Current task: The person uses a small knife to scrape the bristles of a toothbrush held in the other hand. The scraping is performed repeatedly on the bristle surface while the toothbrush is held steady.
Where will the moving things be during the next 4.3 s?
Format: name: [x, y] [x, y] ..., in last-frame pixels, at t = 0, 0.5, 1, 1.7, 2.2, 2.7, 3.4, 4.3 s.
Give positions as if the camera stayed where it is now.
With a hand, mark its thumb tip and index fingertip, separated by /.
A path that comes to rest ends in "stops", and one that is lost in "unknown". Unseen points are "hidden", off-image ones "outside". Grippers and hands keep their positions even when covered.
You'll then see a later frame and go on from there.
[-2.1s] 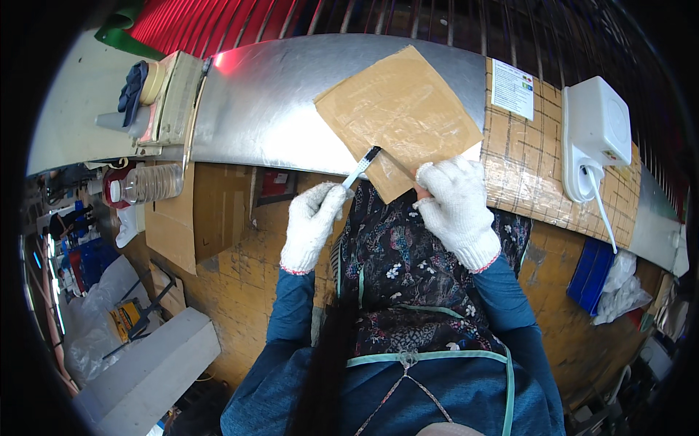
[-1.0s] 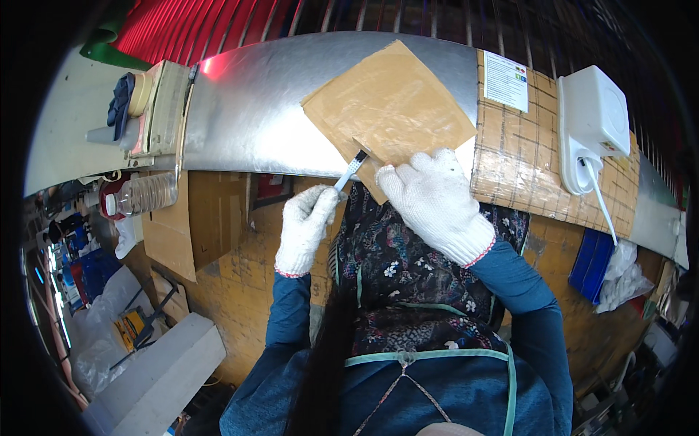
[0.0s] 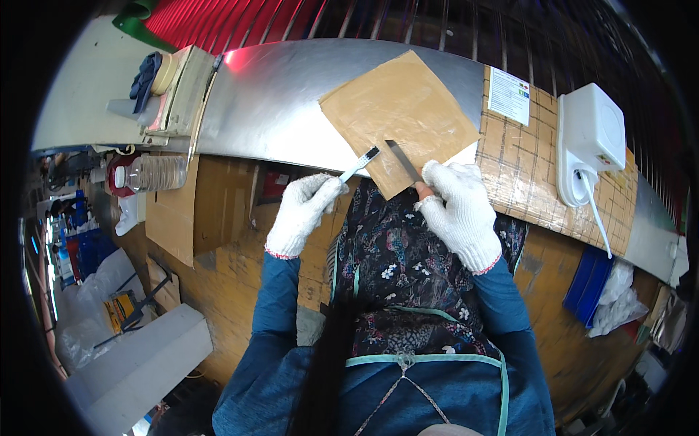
light blue toothbrush with black bristles: [352, 171] [349, 167] [341, 144] stops
small knife: [411, 169] [426, 161] [407, 175] [402, 180] [400, 176] [400, 177] stops
left hand: [337, 181]/[343, 192] [335, 176]/[338, 180] [323, 136]/[318, 140] [327, 133]/[324, 128] [329, 132]/[327, 125] [329, 134]/[327, 125] stops
right hand: [419, 187]/[424, 180] [436, 182]/[441, 171] [419, 194]/[422, 184] [412, 197]/[416, 191] [412, 197]/[412, 186] [416, 197]/[416, 191] stops

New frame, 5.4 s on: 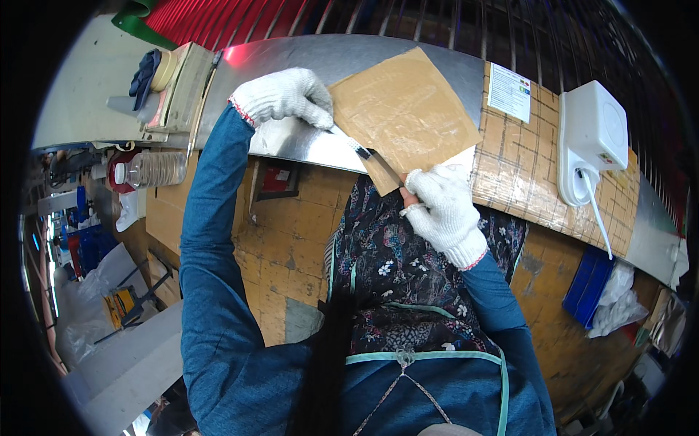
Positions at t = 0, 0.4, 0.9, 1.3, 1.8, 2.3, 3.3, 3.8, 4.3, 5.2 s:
light blue toothbrush with black bristles: [343, 135] [342, 137] [342, 135] [342, 135] [341, 134] [342, 133] [345, 135] [359, 140] stops
small knife: [392, 172] [392, 174] [382, 174] [376, 173] [374, 169] [367, 152] [396, 173] [395, 181] [393, 183] [380, 181]
left hand: [325, 130]/[323, 119] [324, 130]/[323, 119] [324, 130]/[322, 119] [325, 130]/[323, 118] [325, 129]/[324, 118] [326, 128]/[324, 117] [325, 128]/[322, 116] [348, 133]/[345, 122] [345, 134]/[345, 122] [342, 134]/[344, 120]
right hand: [410, 195]/[410, 189] [409, 197]/[411, 192] [397, 204]/[396, 190] [390, 193]/[388, 191] [386, 200]/[385, 190] [371, 186]/[373, 179] [406, 193]/[409, 184] [406, 205]/[406, 191] [404, 205]/[405, 196] [389, 211]/[388, 200]

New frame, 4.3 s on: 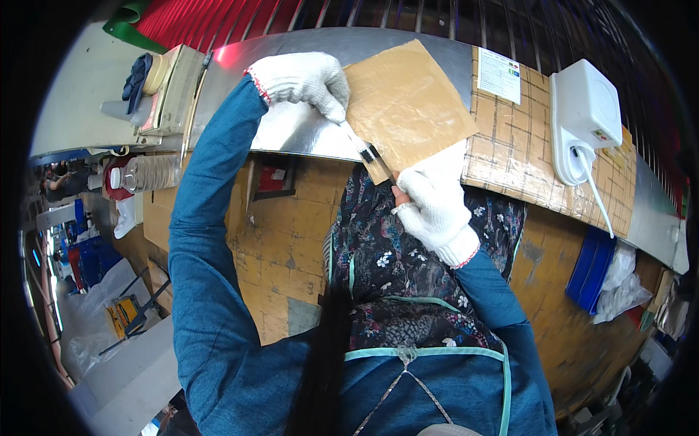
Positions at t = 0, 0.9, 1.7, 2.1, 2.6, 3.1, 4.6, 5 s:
light blue toothbrush with black bristles: [351, 132] [350, 132] [353, 133] [352, 135] [351, 133] [351, 132] [438, 181] [438, 199]
small knife: [387, 171] [374, 170] [393, 182] [392, 186] [384, 180] [381, 181] [451, 125] [451, 125]
left hand: [336, 124]/[336, 114] [334, 125]/[335, 112] [339, 125]/[339, 113] [335, 125]/[336, 113] [332, 124]/[332, 111] [332, 124]/[333, 112] [418, 178]/[412, 183] [423, 200]/[414, 200]
right hand: [399, 193]/[399, 184] [385, 200]/[382, 188] [402, 208]/[399, 201] [400, 213]/[398, 206] [394, 205]/[394, 205] [394, 218]/[392, 204] [475, 183]/[475, 158] [524, 209]/[524, 193]

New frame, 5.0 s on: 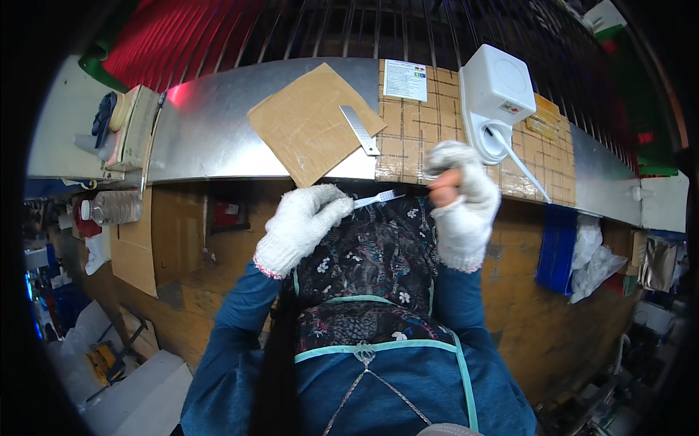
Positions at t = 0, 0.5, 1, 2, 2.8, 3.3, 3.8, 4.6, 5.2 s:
light blue toothbrush with black bristles: [364, 202] [361, 187] [312, 169] [300, 177] [312, 182] stops
small knife: [360, 131] [360, 131] [360, 130] [363, 128] [347, 173] [339, 185] stops
left hand: [348, 204]/[343, 207] [344, 197]/[352, 202] [301, 184]/[314, 188] [291, 186]/[303, 195] [300, 187]/[304, 196] stops
right hand: [430, 186]/[429, 173] [381, 178]/[383, 163] [373, 141]/[377, 131] [373, 142]/[389, 137] [367, 202]/[366, 197] [357, 212]/[355, 202] [358, 207]/[359, 204] stops

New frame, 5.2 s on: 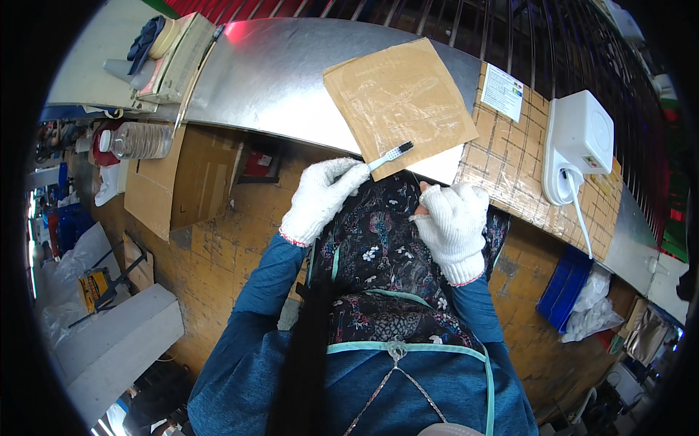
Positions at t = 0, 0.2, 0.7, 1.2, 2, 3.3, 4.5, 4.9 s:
small knife: [417, 178] [418, 175] [412, 164] [411, 163] [404, 151] [410, 162] [410, 159] [409, 156]
right hand: [423, 201]/[425, 198] [421, 204]/[425, 192] [424, 192]/[422, 180] [423, 190]/[420, 183] [411, 185]/[413, 174] [422, 191]/[420, 185] [423, 187]/[418, 178] [424, 182]/[419, 172]

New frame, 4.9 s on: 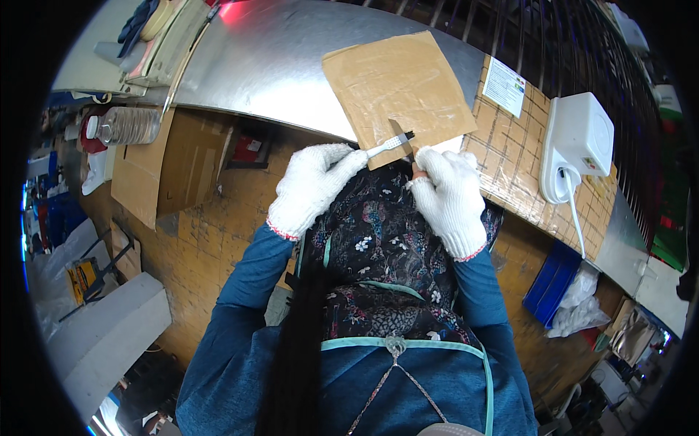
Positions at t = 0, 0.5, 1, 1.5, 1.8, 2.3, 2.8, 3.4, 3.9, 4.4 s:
light blue toothbrush with black bristles: [376, 150] [375, 151] [373, 151] [381, 160] [385, 164] [387, 166] stops
small knife: [406, 146] [388, 159] [396, 163] [427, 171] [415, 178] [411, 176] [412, 175] [409, 171] [408, 158] [407, 156]
left hand: [363, 156]/[354, 163] [361, 157]/[352, 161] [361, 157]/[353, 161] [371, 173]/[371, 179] [378, 176]/[379, 188] [382, 179]/[381, 190] [382, 180]/[383, 191] stops
right hand: [420, 173]/[416, 163] [404, 189]/[400, 181] [407, 194]/[406, 180] [428, 195]/[432, 177] [417, 207]/[421, 194] [412, 206]/[418, 199] [413, 207]/[417, 199] [410, 200]/[415, 195] [411, 181]/[413, 175] [408, 186]/[412, 181]

